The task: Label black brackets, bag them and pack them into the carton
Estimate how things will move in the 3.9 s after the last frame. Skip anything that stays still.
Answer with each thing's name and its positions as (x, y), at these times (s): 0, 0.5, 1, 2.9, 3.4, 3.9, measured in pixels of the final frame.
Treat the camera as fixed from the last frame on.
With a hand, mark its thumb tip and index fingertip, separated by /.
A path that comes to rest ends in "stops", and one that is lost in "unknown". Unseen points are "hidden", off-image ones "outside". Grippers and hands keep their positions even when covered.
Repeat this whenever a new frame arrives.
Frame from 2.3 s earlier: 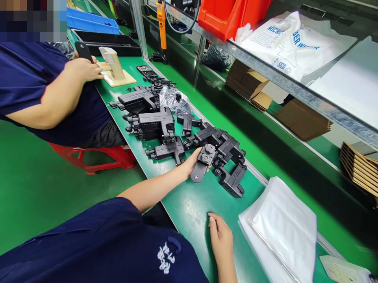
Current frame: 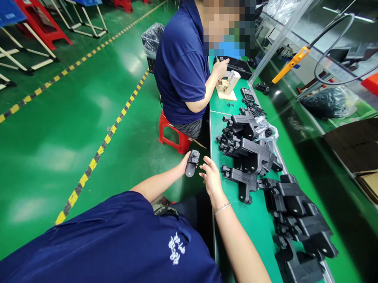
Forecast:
black clamp bracket with knobs: (193, 163) (190, 160) (188, 156) (259, 187) (262, 175) (250, 171)
right hand: (203, 165)/(203, 157) (195, 188)/(188, 187) (196, 188)/(191, 181) unknown

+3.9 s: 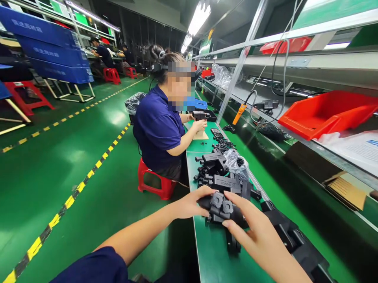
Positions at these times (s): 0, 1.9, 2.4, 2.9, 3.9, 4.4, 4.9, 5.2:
black clamp bracket with knobs: (221, 210) (248, 137) (233, 146) (228, 147) (232, 135) stops
right hand: (229, 218)/(222, 195) (262, 146)/(260, 144) (233, 152)/(235, 147) (226, 152)/(229, 147) outside unknown

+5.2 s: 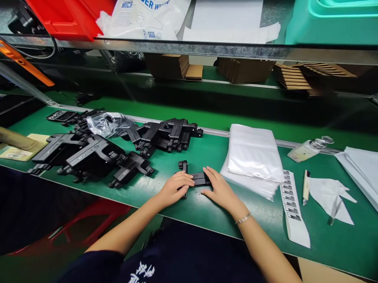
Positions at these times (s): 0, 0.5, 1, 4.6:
black clamp bracket with knobs: (196, 179) (196, 184) (212, 190) (207, 193)
left hand: (187, 185)/(194, 188) (187, 175)/(189, 167) (209, 178)/(216, 179) unknown
right hand: (204, 191)/(203, 171) (206, 193)/(205, 174) (220, 203)/(221, 179) unknown

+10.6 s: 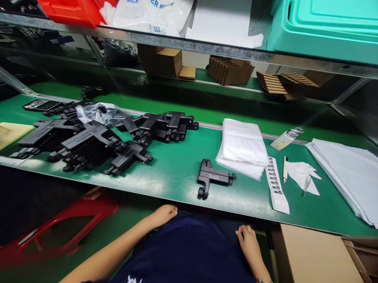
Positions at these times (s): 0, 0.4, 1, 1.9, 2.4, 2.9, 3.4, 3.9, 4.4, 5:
black clamp bracket with knobs: (174, 123) (174, 123) (174, 123) (174, 123) (176, 121) (174, 114) (172, 117) (177, 119) stops
left hand: (176, 217)/(174, 219) (180, 198)/(185, 200) (189, 172)/(193, 173) (166, 139)/(168, 130) (173, 134)/(173, 125) (174, 117)/(173, 111) (168, 112)/(172, 116) (163, 142)/(168, 143) (168, 161)/(174, 160) (148, 132)/(150, 125)

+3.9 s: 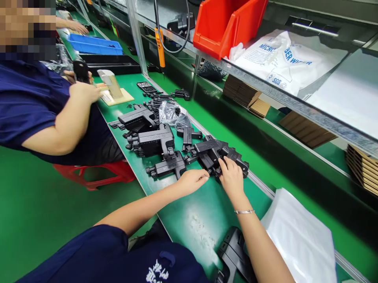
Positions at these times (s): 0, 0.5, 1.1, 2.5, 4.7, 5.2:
black clamp bracket with knobs: (235, 258) (235, 260) (235, 260) (234, 260) (233, 255) (245, 265)
black clamp bracket with knobs: (206, 146) (206, 146) (208, 146) (207, 151) (190, 131) (190, 131)
left hand: (206, 179)/(209, 180) (200, 205)/(205, 206) (200, 161)/(205, 154) (189, 165)/(193, 159) (211, 209)/(216, 199) (239, 251)/(234, 229)
right hand: (224, 173)/(219, 160) (244, 256)/(244, 232) (239, 276)/(245, 255) (240, 273)/(245, 254) (240, 270)/(244, 255) outside/(282, 282)

